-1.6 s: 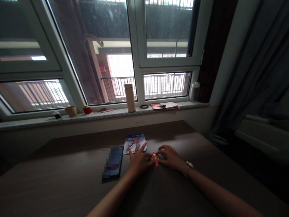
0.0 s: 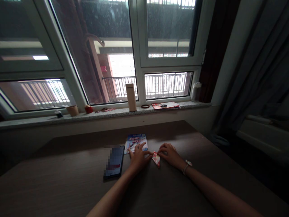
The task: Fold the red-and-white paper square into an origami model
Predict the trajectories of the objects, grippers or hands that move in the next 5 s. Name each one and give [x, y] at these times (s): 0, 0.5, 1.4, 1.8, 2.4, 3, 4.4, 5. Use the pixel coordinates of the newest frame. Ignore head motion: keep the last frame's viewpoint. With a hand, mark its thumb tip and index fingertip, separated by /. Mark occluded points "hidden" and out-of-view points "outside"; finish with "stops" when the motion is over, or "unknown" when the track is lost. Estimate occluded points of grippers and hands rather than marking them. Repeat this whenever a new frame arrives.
left hand: [152, 156]/[152, 155] [153, 158]/[152, 156] [155, 162]/[152, 156] [154, 162]/[153, 156] [155, 162]/[155, 158] [154, 160]/[152, 158] [158, 168]/[152, 158] [151, 160]/[151, 158]
right hand: [158, 153]/[158, 154] [158, 157]/[157, 155] [159, 168]/[157, 154] [159, 168]/[157, 155] [159, 158]/[156, 157] [159, 157]/[159, 156] [159, 167]/[160, 157] [160, 171]/[158, 155]

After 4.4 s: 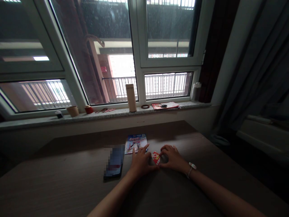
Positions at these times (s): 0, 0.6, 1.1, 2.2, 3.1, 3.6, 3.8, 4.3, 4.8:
left hand: [158, 169]/[152, 159] [151, 160]/[151, 158] [151, 159]/[151, 158] [151, 155]/[151, 155] [153, 158]/[154, 156] stops
right hand: [159, 167]/[160, 157] [160, 171]/[158, 156] [161, 158]/[159, 156] [160, 153]/[161, 154] [159, 157]/[156, 158] stops

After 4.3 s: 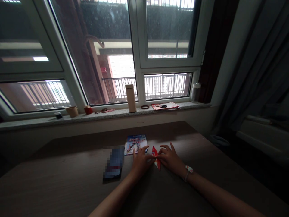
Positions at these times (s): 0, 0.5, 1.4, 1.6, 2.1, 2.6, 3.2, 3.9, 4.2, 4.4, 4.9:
red-and-white folded origami paper: [156, 158] [156, 158] [156, 158] [156, 158] [156, 158] [156, 158] [157, 162] [157, 149] [155, 153] [156, 154] [157, 157]
left hand: [154, 161]/[155, 158] [153, 160]/[154, 159] [152, 159]/[151, 160] [153, 159]/[152, 160] [153, 161]/[153, 159] [152, 160]/[152, 160] [149, 156]/[150, 155] [147, 152]/[148, 147] [148, 153]/[149, 148] [148, 154]/[150, 151] [152, 157]/[153, 156]
right hand: [159, 159]/[155, 159] [159, 159]/[158, 158] [159, 159]/[157, 160] [160, 160]/[158, 159] [159, 159]/[160, 158] [159, 158]/[159, 154] [159, 159]/[156, 157] [163, 152]/[163, 154] [161, 156]/[162, 158] [160, 157]/[161, 159] [160, 160]/[156, 160]

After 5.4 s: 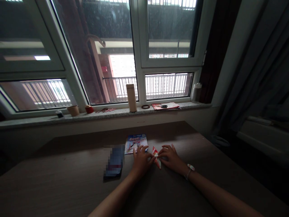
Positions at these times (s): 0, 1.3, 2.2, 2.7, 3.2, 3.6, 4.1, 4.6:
right hand: [159, 159]/[157, 159] [159, 152]/[156, 150] [159, 152]/[157, 146] [159, 153]/[156, 150] [159, 152]/[156, 147] [159, 156]/[154, 152] [159, 152]/[156, 148] [158, 155]/[154, 152]

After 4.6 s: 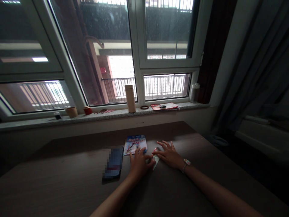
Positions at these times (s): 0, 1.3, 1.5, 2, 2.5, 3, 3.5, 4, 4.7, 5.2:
right hand: [157, 155]/[153, 152] [158, 160]/[154, 158] [158, 160]/[154, 156] [159, 160]/[155, 156] [159, 161]/[154, 156] [161, 157]/[160, 157] [162, 161]/[159, 160] [161, 160]/[160, 161] [162, 156]/[160, 157] [161, 155]/[160, 156]

